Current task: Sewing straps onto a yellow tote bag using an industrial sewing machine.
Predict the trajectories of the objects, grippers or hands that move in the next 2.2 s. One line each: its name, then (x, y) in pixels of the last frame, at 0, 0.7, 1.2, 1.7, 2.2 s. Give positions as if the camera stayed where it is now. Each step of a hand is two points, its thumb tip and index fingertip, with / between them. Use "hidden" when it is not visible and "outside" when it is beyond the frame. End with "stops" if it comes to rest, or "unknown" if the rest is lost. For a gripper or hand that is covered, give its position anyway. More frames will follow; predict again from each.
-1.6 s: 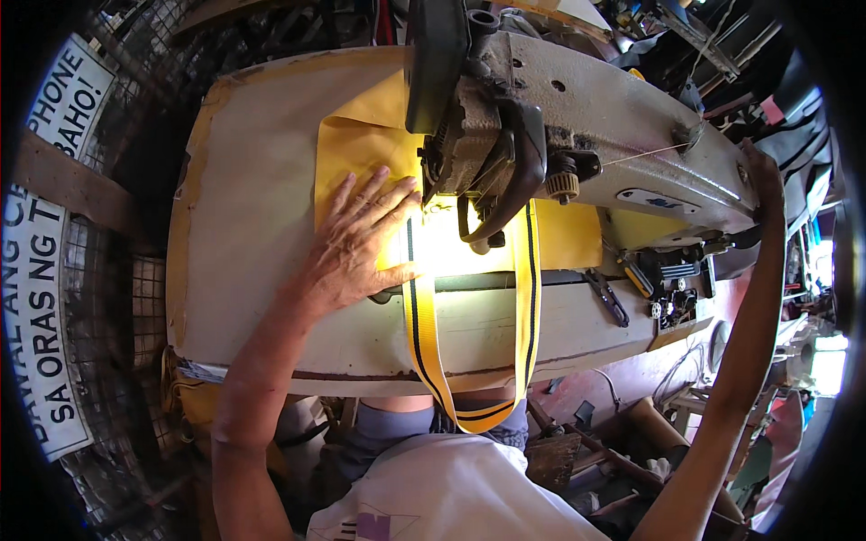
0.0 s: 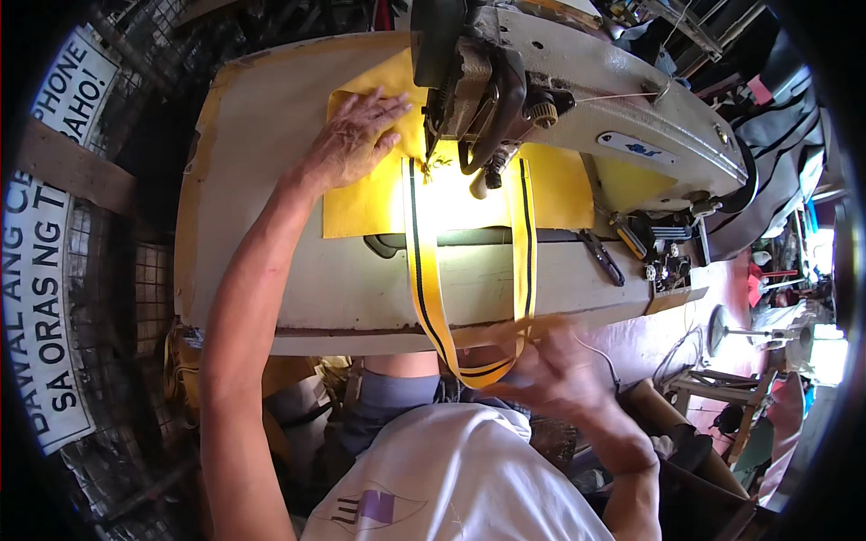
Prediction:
yellow tote bag with striped straps: (430, 165) (371, 164) (364, 163) (368, 148) (365, 144)
left hand: (397, 137)/(407, 104) (425, 232)/(418, 183) (436, 248)/(413, 188) (431, 235)/(412, 173) (429, 229)/(418, 168)
right hand: (510, 381)/(508, 337) (456, 250)/(455, 218) (456, 253)/(458, 205) (539, 256)/(548, 212) (642, 257)/(668, 235)

